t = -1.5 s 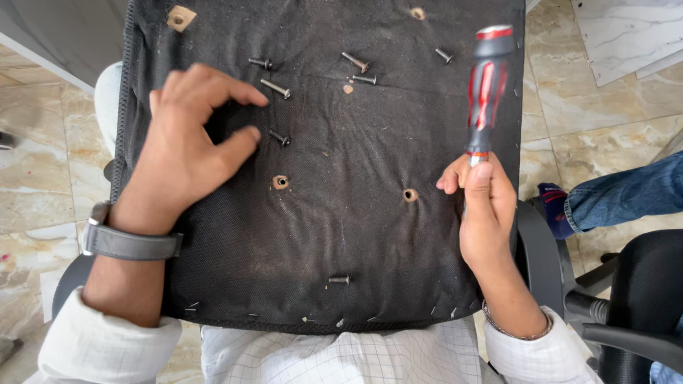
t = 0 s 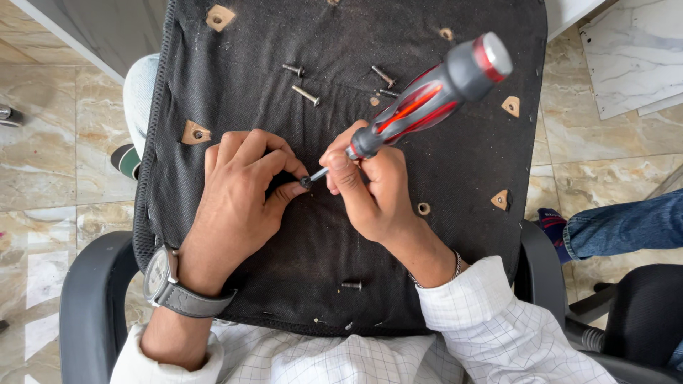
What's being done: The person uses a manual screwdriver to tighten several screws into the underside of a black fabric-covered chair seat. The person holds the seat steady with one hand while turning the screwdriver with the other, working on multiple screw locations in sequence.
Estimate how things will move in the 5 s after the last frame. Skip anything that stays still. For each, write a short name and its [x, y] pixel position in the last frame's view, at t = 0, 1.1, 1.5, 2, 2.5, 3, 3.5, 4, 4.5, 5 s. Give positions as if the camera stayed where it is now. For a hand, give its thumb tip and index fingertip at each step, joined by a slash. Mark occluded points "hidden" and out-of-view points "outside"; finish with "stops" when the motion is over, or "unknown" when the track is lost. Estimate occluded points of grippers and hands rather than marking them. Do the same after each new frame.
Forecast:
red and grey screwdriver: [397, 121] [366, 128] [361, 129] [323, 119] [327, 109] [305, 104] [328, 109] [326, 123] [329, 120] [312, 140]
right hand: [334, 155]/[329, 169] [310, 170]/[319, 169] [302, 175]/[312, 171] [298, 169]/[292, 153] [301, 172]/[304, 163] [302, 172]/[303, 161] [304, 170]/[301, 163] [304, 174]/[305, 160] [308, 169]/[302, 161] [303, 179]/[294, 165]

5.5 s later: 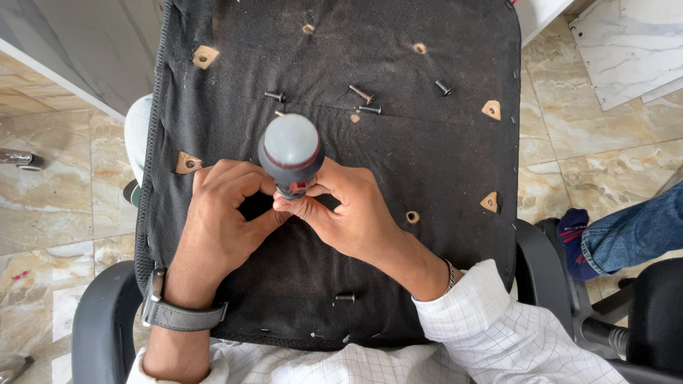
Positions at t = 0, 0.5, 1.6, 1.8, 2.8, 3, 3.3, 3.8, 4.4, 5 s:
red and grey screwdriver: [291, 177] [306, 164] [274, 175] [284, 163] [283, 155] [282, 149] [279, 145] [277, 154] [291, 151] [288, 158]

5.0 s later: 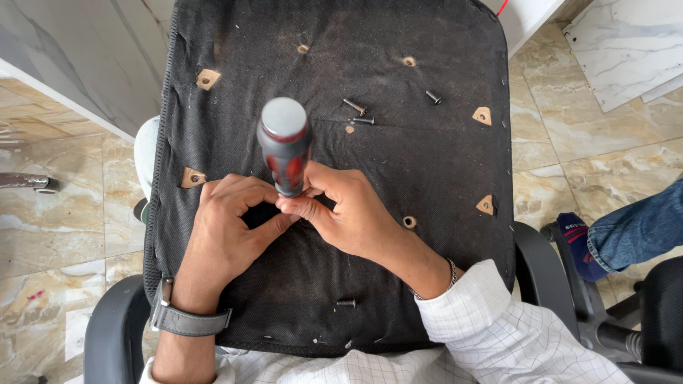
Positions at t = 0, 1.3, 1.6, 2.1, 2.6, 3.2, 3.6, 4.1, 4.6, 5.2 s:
red and grey screwdriver: [287, 167] [298, 146] [282, 172] [297, 164] [295, 155] [284, 161] [287, 147] [289, 145] [320, 163] [324, 133]
left hand: [295, 218]/[282, 203] [296, 219]/[283, 201] [290, 219]/[280, 202] [292, 218]/[281, 202] [296, 219]/[285, 201] [296, 220]/[283, 204] [297, 219]/[286, 198] [298, 218]/[288, 195] [301, 222]/[289, 206] [304, 216]/[280, 218]
right hand: [283, 205]/[286, 196] [291, 197]/[284, 190] [284, 209]/[290, 202] [281, 208]/[279, 197] [284, 204]/[279, 191] [284, 203]/[279, 196] [288, 200]/[282, 192] [287, 195]/[280, 191] [293, 202]/[287, 204] [295, 195]/[286, 194]

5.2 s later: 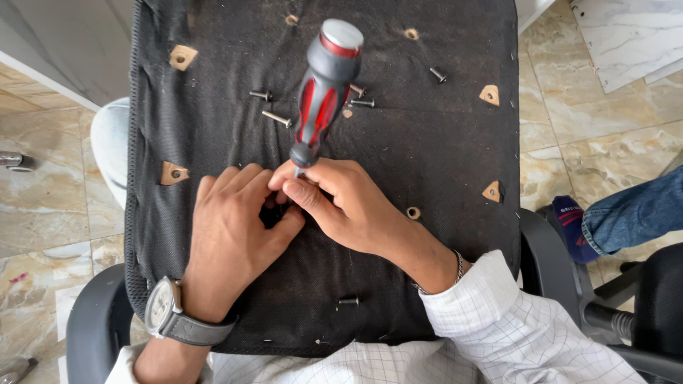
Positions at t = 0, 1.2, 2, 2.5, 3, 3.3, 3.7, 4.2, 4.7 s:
red and grey screwdriver: [316, 117] [347, 136] [287, 155] [270, 145] [269, 132] [280, 135] [279, 153] [282, 137] [281, 127]
left hand: [297, 207]/[271, 210] [295, 213]/[285, 194] stops
right hand: [286, 187]/[276, 185] [296, 174]/[294, 181] [277, 195]/[266, 184] [279, 191]/[271, 189] [280, 190]/[273, 187] [278, 192]/[271, 178] [276, 199]/[274, 189] [281, 190]/[271, 178] [282, 187]/[275, 179]

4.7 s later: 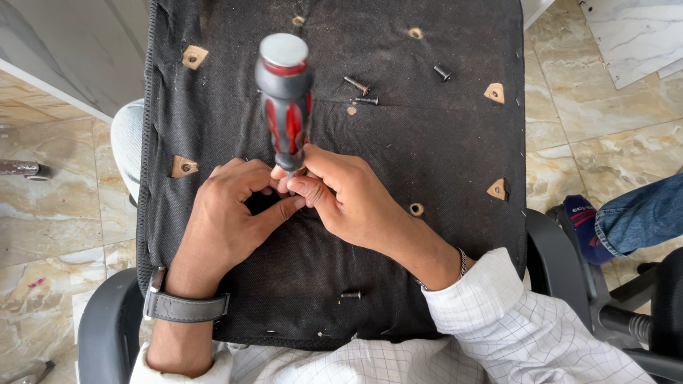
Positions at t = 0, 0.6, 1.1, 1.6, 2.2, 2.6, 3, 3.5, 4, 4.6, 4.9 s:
red and grey screwdriver: [287, 126] [293, 136] [296, 131] [289, 148] [304, 124] [297, 127] [281, 117] [288, 122] [292, 140] [283, 159] [280, 141]

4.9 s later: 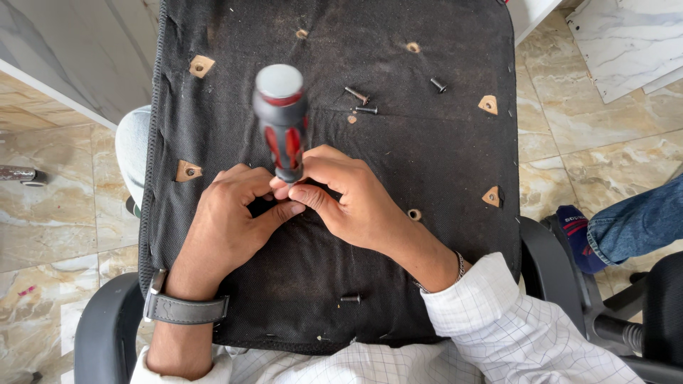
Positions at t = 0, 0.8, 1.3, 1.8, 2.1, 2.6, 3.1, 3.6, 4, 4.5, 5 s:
red and grey screwdriver: [285, 145] [291, 171] [275, 196] [391, 134] [392, 130] [341, 142] [184, 63] [198, 72] [195, 76] [184, 73] [130, 69]
long silver screw: [281, 121] [281, 121] [281, 121] [281, 121] [278, 140] [165, 157] [185, 165] [184, 162] [181, 162] [179, 162] hidden
left hand: [300, 209]/[287, 196] [291, 212]/[278, 192] [294, 215]/[277, 191] [287, 146]/[288, 107] [276, 137]/[271, 131] [185, 158]/[184, 148] [196, 162]/[181, 154] [200, 166]/[183, 162] [199, 164]/[184, 163] [201, 162]/[184, 156] [198, 162]/[188, 157]
right hand: [287, 194]/[286, 190] [285, 202]/[288, 190] [280, 210]/[289, 204] [321, 150]/[321, 149] [324, 149]/[325, 146] [281, 162]/[278, 159] [174, 132]/[182, 125] [173, 131]/[181, 126] [172, 136]/[184, 130] [167, 140]/[181, 128] [158, 143]/[172, 138]

